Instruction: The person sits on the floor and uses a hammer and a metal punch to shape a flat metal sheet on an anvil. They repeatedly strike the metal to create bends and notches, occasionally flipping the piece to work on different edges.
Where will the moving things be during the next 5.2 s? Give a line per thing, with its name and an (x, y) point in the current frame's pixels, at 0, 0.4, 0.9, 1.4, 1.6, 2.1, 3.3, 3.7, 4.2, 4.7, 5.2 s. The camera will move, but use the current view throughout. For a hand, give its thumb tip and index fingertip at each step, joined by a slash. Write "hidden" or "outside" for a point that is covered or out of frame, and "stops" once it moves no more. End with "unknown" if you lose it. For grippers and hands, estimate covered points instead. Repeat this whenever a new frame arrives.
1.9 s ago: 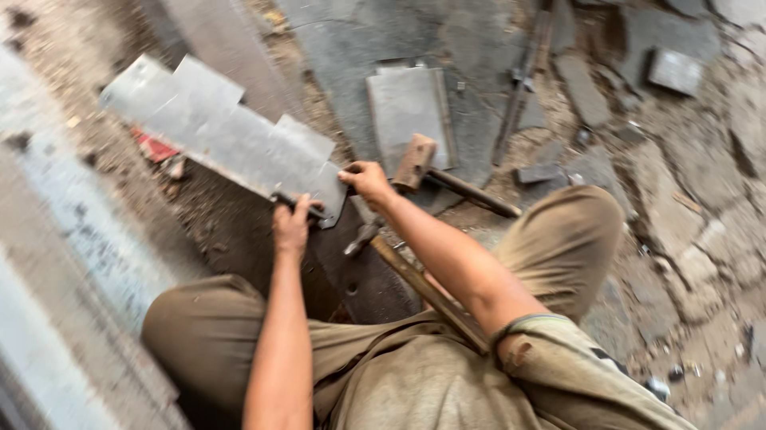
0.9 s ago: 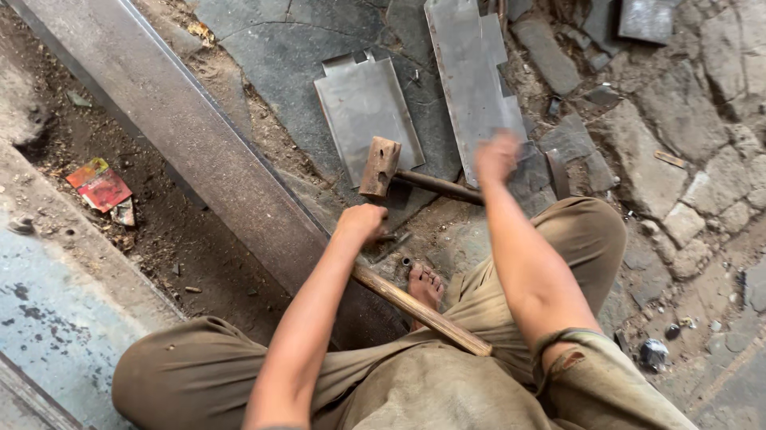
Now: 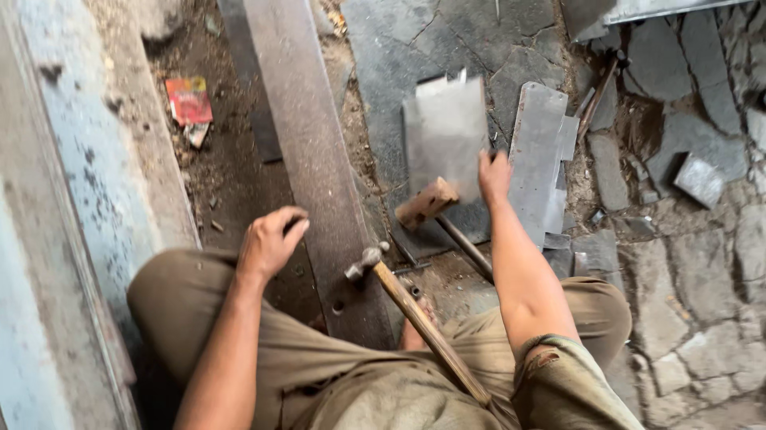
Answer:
rectangular metal sheet with tabs: (446, 137) (430, 95) (302, 162) (305, 175) (307, 176) (306, 176) (303, 164) (294, 170) (289, 168) (283, 168) (273, 166)
wooden mallet: (440, 219) (440, 219) (439, 211) (474, 138) (577, 97) (507, 90) (468, 245) (562, 157) (535, 167) (423, 142) (399, 169)
ball-peen hammer with wooden handle: (419, 320) (419, 320) (419, 320) (419, 320) (419, 320) (419, 320) (463, 365) (300, 353) stops
left hand: (304, 221)/(300, 212) (256, 174)/(260, 173) (277, 201)/(249, 192) (279, 191)/(252, 193) (280, 190)/(254, 193) (279, 189)/(255, 193) (281, 175)/(260, 175) (271, 187)/(249, 188) (265, 185)/(235, 188) (258, 185)/(230, 190) (250, 182)/(224, 189)
right hand: (481, 149)/(496, 151) (474, 110)/(478, 115) (450, 254)/(472, 242) (462, 203)/(442, 218) (494, 199)/(456, 196) (439, 194)/(418, 206) (461, 301)/(454, 295) (488, 247)/(496, 234) (428, 261)/(429, 259) (419, 233)/(407, 248) (404, 262)/(401, 275)

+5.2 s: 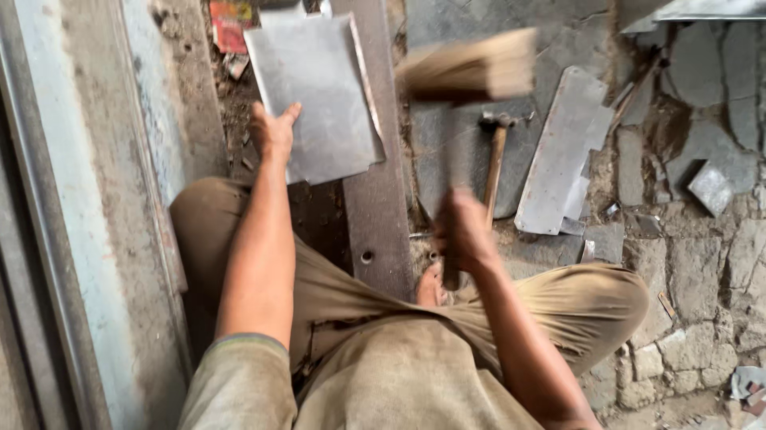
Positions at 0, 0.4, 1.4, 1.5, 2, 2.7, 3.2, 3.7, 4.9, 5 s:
rectangular metal sheet with tabs: (315, 96) (317, 90) (326, 101) (327, 102) (328, 109) (332, 124) (332, 124) (333, 127) (328, 104) (322, 98)
wooden mallet: (458, 107) (428, 136) (542, 90) (602, 185) (482, 104) (494, 26) (516, 54) (477, 42) (611, 79) (520, 98)
left hand: (299, 101)/(269, 105) (301, 97)/(268, 100) (310, 107)/(273, 104) (310, 108)/(277, 106) (311, 114)/(277, 113) (315, 130)/(282, 127) (315, 134)/(281, 135) (316, 135)/(283, 136) (308, 111)/(276, 114) (305, 108)/(272, 113)
right hand: (458, 192)/(448, 207) (447, 215)/(439, 230) (464, 191)/(449, 200) (464, 197)/(449, 198) (441, 169)/(434, 179) (455, 142)/(448, 149) (440, 126)/(433, 138) (430, 110)/(428, 121) (497, 171)/(481, 164) (454, 168)/(445, 172)

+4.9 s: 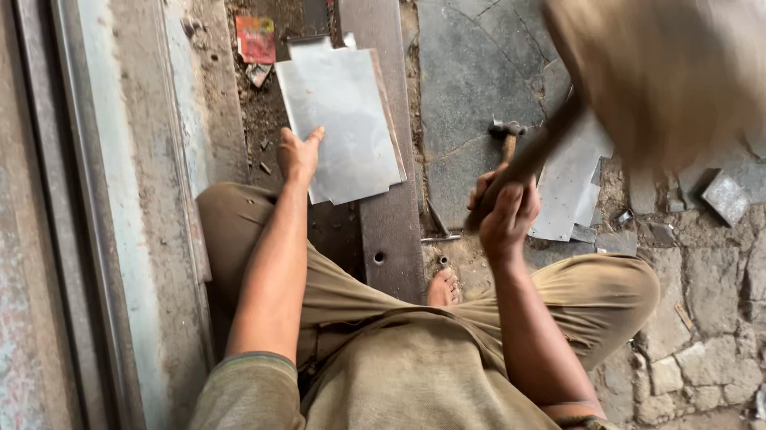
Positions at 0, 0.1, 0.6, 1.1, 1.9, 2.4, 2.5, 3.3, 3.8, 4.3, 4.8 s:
rectangular metal sheet with tabs: (340, 123) (334, 118) (332, 112) (318, 89) (341, 90) (344, 88) (345, 95) (354, 93) (359, 139) (338, 155) (338, 161)
wooden mallet: (610, 96) (524, 114) (450, 135) (445, 136) (481, 117) (439, 162) (424, 152) (424, 171) (614, 131) (577, 112) (660, 150)
left hand: (321, 131)/(291, 135) (319, 128)/(288, 134) (316, 121)/(289, 129) (307, 106)/(278, 118) (330, 110)/(297, 119) (341, 112)/(320, 122) (343, 114)/(315, 123) (350, 122)/(321, 128) (337, 113)/(344, 101) (333, 132)/(307, 106) (324, 158)/(292, 158)
right hand: (505, 185)/(489, 178) (464, 183)/(454, 186) (459, 198)/(450, 207) (462, 206)/(460, 219) (459, 202)/(454, 214) (447, 216)/(447, 222) (445, 216)/(444, 226) (439, 225)/(447, 237) (572, 209)/(536, 219) (527, 190)/(508, 201) (526, 150)/(512, 150)

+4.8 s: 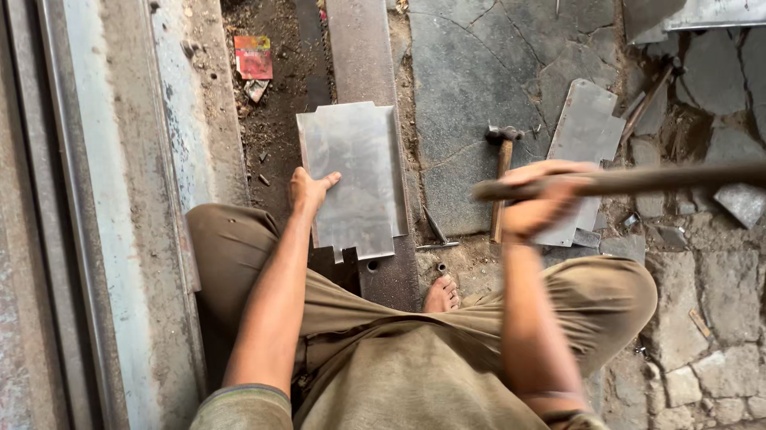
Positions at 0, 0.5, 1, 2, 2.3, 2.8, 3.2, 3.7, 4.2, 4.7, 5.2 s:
rectangular metal sheet with tabs: (352, 179) (350, 176) (344, 168) (335, 154) (334, 145) (333, 143) (333, 143) (337, 147) (352, 158) (353, 171) (353, 171)
wooden mallet: (670, 178) (650, 131) (581, 140) (497, 162) (548, 117) (552, 203) (636, 172) (648, 210) (562, 151) (480, 133) (412, 114)
left hand: (339, 176)/(307, 176) (339, 173)/(306, 175) (334, 170)/(303, 176) (323, 156)/(296, 167) (324, 152)/(296, 162) (322, 146)/(293, 156) (323, 144)/(295, 155) (326, 147)/(299, 156) (339, 155)/(310, 158) (339, 166)/(306, 168) (340, 167)/(306, 169)
right hand: (537, 175)/(524, 174) (496, 186)/(481, 190) (466, 196)/(461, 203) (472, 221)/(464, 229) (503, 225)/(489, 232) (478, 244)/(476, 247) (514, 240)/(497, 230) (488, 221)/(479, 209) (456, 209)/(452, 210) (440, 197)/(439, 201) (439, 179)/(436, 192)

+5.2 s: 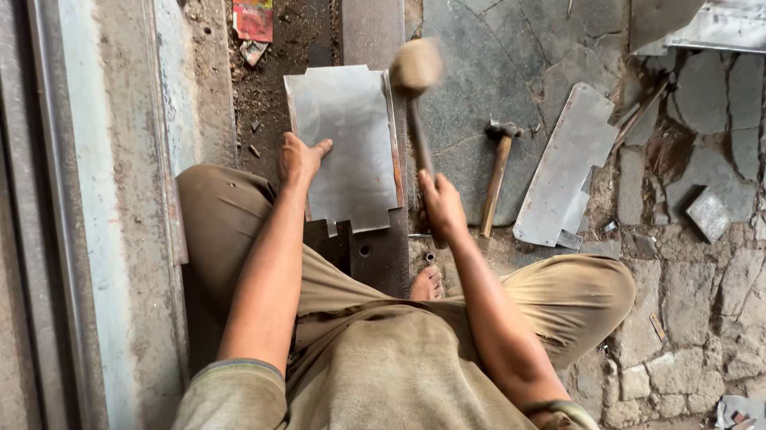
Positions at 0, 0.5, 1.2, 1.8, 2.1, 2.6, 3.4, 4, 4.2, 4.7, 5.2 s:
rectangular metal sheet with tabs: (343, 148) (344, 153) (343, 139) (331, 120) (328, 117) (323, 112) (320, 108) (314, 94) (315, 94) (320, 90) (318, 87)
wooden mallet: (415, 96) (416, 69) (515, 115) (440, 95) (434, 144) (437, 134) (466, 129) (399, 136) (419, 161) (388, 145) (420, 156)
left hand: (330, 143)/(293, 142) (331, 146)/(289, 141) (331, 136)/(297, 139) (317, 120)/(284, 130) (315, 118)/(284, 131) (310, 115)/(281, 129) (305, 116)/(280, 133) (313, 116)/(276, 126) (317, 116)/(278, 124) (318, 109)/(284, 118) (323, 112)/(291, 121)
right hand: (436, 167)/(431, 180) (440, 147)/(434, 164) (456, 191)/(444, 200) (462, 197)/(451, 212) (451, 205)/(445, 216) (462, 208)/(455, 221) (459, 209)/(454, 219) (431, 200)/(436, 217) (426, 213)/(430, 222) (424, 211)/(429, 226) (424, 216)/(424, 229)

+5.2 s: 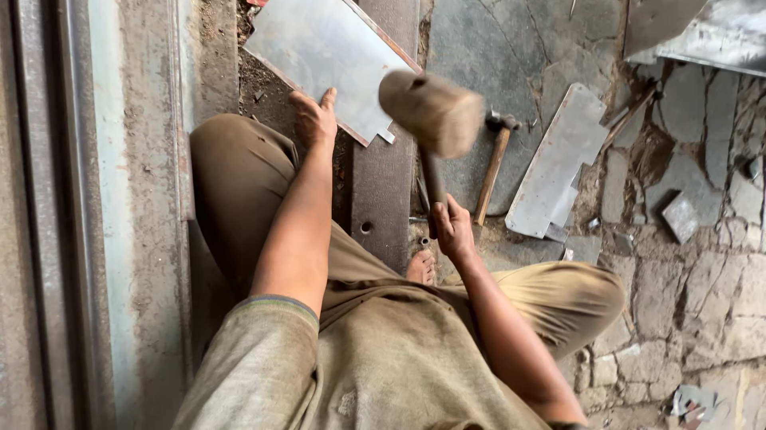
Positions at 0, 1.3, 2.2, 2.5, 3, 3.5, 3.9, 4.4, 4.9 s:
rectangular metal sheet with tabs: (329, 62) (330, 48) (331, 64) (323, 91) (291, 93) (302, 87) stops
wooden mallet: (431, 137) (425, 122) (456, 104) (514, 98) (448, 74) (458, 68) (452, 65) (495, 33) (503, 72)
left hand: (333, 88)/(298, 96) (333, 87)/(293, 95) (328, 103)/(287, 107) (325, 128)/(302, 129) (311, 130)/(298, 137) (315, 126)/(302, 128) (319, 124)/(307, 125) (320, 127)/(310, 133) (319, 127)/(310, 131)
right hand: (432, 198)/(429, 211) (435, 187)/(431, 198) (452, 188)/(439, 195) (497, 172)/(468, 176) (449, 147)/(428, 166) (457, 154)/(444, 169) (453, 153)/(441, 170) (468, 141)/(452, 155) (458, 153)/(444, 163)

